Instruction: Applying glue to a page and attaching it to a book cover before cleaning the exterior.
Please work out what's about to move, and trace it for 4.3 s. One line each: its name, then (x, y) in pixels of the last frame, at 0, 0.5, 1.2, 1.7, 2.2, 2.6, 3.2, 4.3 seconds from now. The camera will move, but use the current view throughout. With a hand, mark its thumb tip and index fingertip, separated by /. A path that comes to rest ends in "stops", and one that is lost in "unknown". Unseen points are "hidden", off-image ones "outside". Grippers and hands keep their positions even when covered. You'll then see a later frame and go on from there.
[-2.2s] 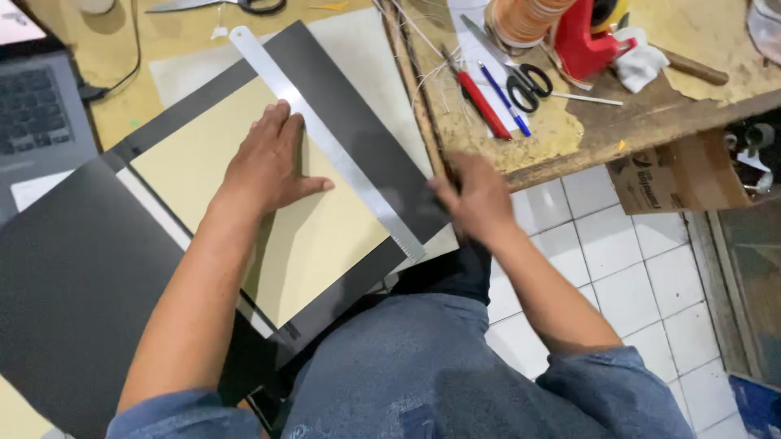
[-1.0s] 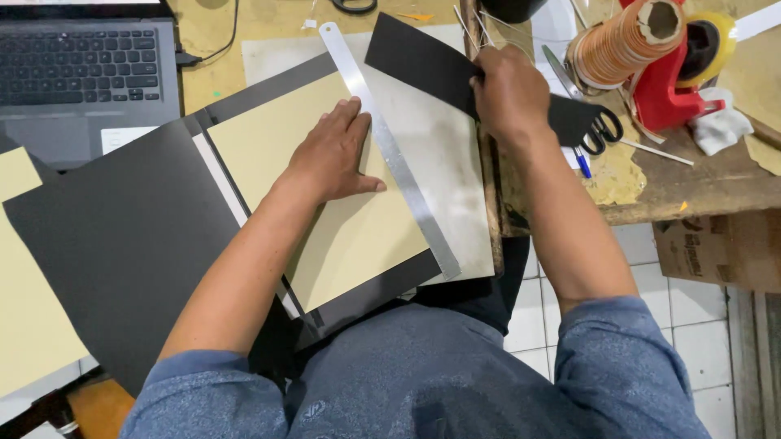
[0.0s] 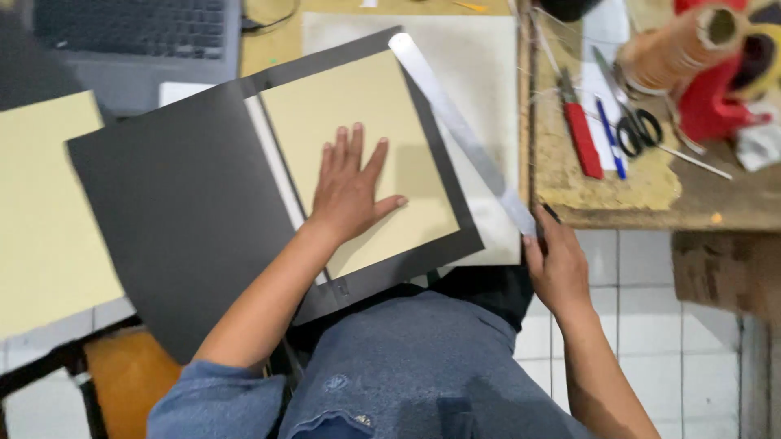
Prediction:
black paper strip: (705, 102) outside stops
metal ruler: (465, 137) outside outside stops
black book cover with cream panel: (284, 189) (314, 176) (388, 162) (428, 149) (466, 135) (471, 138) (462, 143) (462, 143)
red utility knife: (580, 129) (580, 129) (599, 109) (654, 128) stops
loose cream board: (46, 213) (46, 213) (46, 213) (46, 213) (46, 213) (12, 221) (0, 183) (451, 167)
left hand: (406, 201)/(384, 142) (443, 197)/(418, 132) (512, 206)/(503, 137) (554, 206)/(550, 139) (355, 163)/(317, 102) (41, 308)/outside (3, 321)/(0, 308) (316, 222)/(321, 210)
right hand: (523, 241)/(534, 207) (771, 249)/outside (587, 135)/(606, 106) (591, 164)/(602, 153) (622, 152)/(633, 134) (620, 143)/(627, 141) (384, 213)/(382, 171) (490, 182)/(482, 171)

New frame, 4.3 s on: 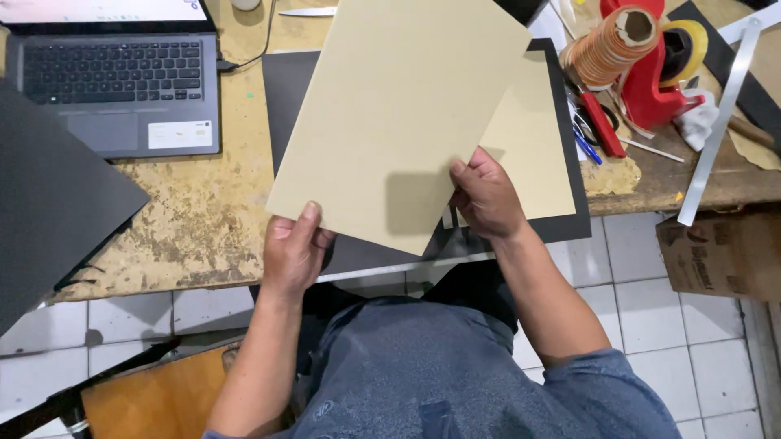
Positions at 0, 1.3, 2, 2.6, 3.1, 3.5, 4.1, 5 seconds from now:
loose cream board: (400, 112) (329, 131) (345, 135) (340, 121) (329, 126) (361, 102) (444, 99) (401, 108)
left hand: (309, 210)/(313, 201) (315, 243)/(308, 225) (309, 241)/(303, 223) (309, 239)/(304, 219) (297, 233)/(294, 211) (295, 221)/(262, 193) (481, 247)/(425, 155) (391, 243)/(313, 177)
right hand: (456, 165)/(449, 158) (439, 181)/(453, 152) (407, 194)/(413, 164) (433, 171)/(437, 137) (466, 141)/(462, 126) (430, 169)/(425, 153) (434, 175)/(414, 160) (449, 116)/(448, 99)

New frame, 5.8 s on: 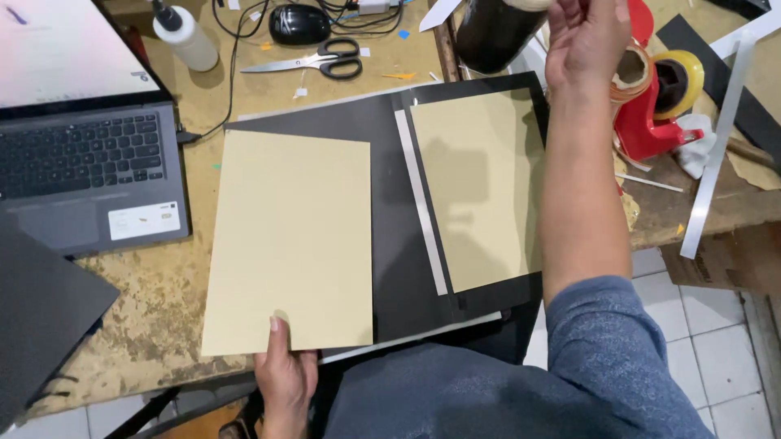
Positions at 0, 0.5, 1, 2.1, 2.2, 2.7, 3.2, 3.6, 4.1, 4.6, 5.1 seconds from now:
loose cream board: (293, 241) (296, 236) (290, 236) (296, 242) (296, 243) (298, 248) (304, 250) (315, 265) (317, 267) stops
yellow glue brush: hidden hidden hidden (396, 187) (373, 257) (360, 203) (321, 236) (313, 147) (322, 122) (331, 223) (309, 235)
left hand: (274, 323)/(275, 295) (282, 330)/(274, 291) (276, 334)/(274, 297) (272, 334)/(258, 310) (273, 334)/(259, 311) (277, 341)/(264, 319) (283, 343)/(271, 320) (288, 354)/(279, 323) (285, 357)/(276, 324) (284, 350)/(278, 326) (284, 354)/(277, 332)

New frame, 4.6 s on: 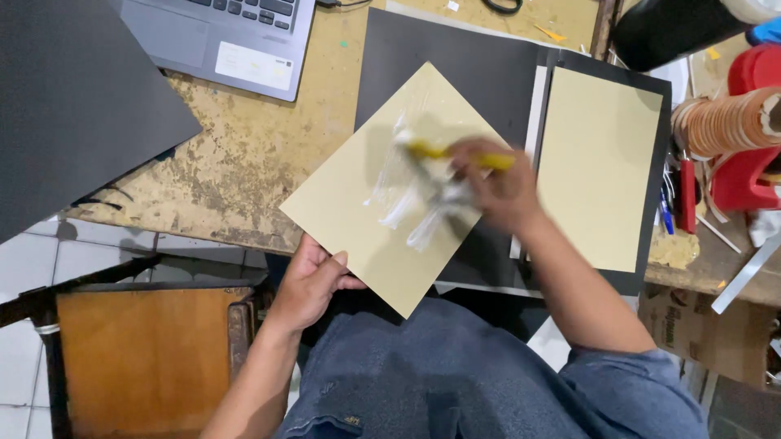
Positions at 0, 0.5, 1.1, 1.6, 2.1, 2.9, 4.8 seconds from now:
loose cream board: (403, 191) (400, 197) (383, 183) (369, 181) (366, 176) (371, 182) (410, 178)
yellow glue brush: (455, 154) (425, 156) (467, 253) (498, 216) (546, 177) (506, 140) hidden
left hand: (339, 256)/(337, 231) (335, 261)/(332, 236) (301, 238)/(300, 217) (280, 231)/(280, 204) (276, 236)/(271, 207) (291, 241)/(290, 212) (327, 230)/(326, 201)
right hand: (470, 180)/(449, 162) (429, 154)/(423, 151) (492, 238)/(485, 235) (494, 236)/(489, 226) (551, 172)/(543, 175) (508, 140)/(501, 143) outside

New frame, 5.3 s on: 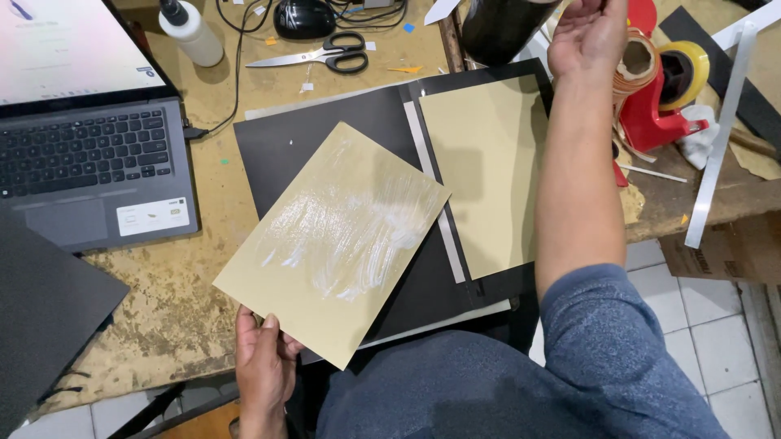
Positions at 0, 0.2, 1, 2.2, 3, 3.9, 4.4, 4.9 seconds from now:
loose cream board: (336, 243) (331, 244) (332, 245) (331, 254) (322, 262) (319, 261) (312, 265) (310, 268)
yellow glue brush: hidden hidden (417, 159) (397, 154) (395, 138) (346, 167) (313, 185) (289, 200)
left hand: (272, 318)/(269, 292) (270, 321)/(266, 295) (267, 324)/(256, 301) (270, 331)/(262, 311) (260, 334)/(254, 304) (251, 334)/(243, 308) stops
right hand: outside outside (426, 146)/(426, 151) (405, 137)/(406, 139) (401, 122)/(399, 125) (347, 150)/(351, 149) (315, 170)/(313, 172) (292, 186)/(289, 189)

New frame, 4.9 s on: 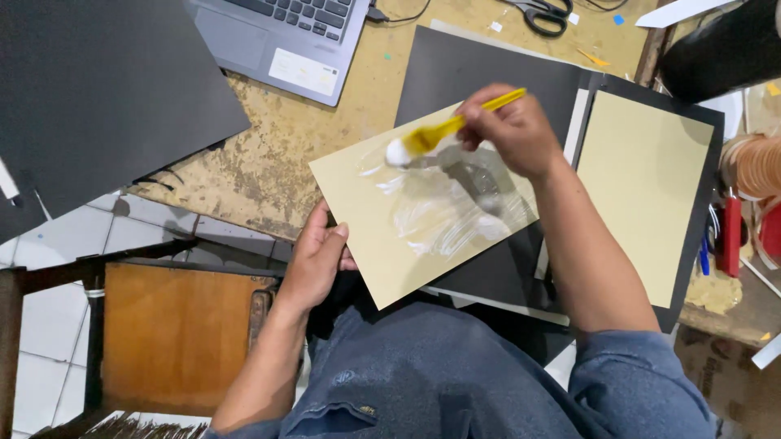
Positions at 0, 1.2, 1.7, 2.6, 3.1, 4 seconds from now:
yellow glue brush: (455, 123) (506, 130) (517, 127) (499, 172) (507, 270) (505, 257)
left hand: (344, 231)/(345, 194) (346, 233)/(352, 204) (344, 236)/(341, 205) (337, 228)/(330, 194) (330, 220)/(324, 187) (337, 232)/(321, 192)
right hand: (469, 112)/(460, 114) (524, 120)/(516, 123) (530, 119)/(523, 124) (509, 169)/(504, 169) (519, 276)/(515, 268) (504, 267)/(503, 264)

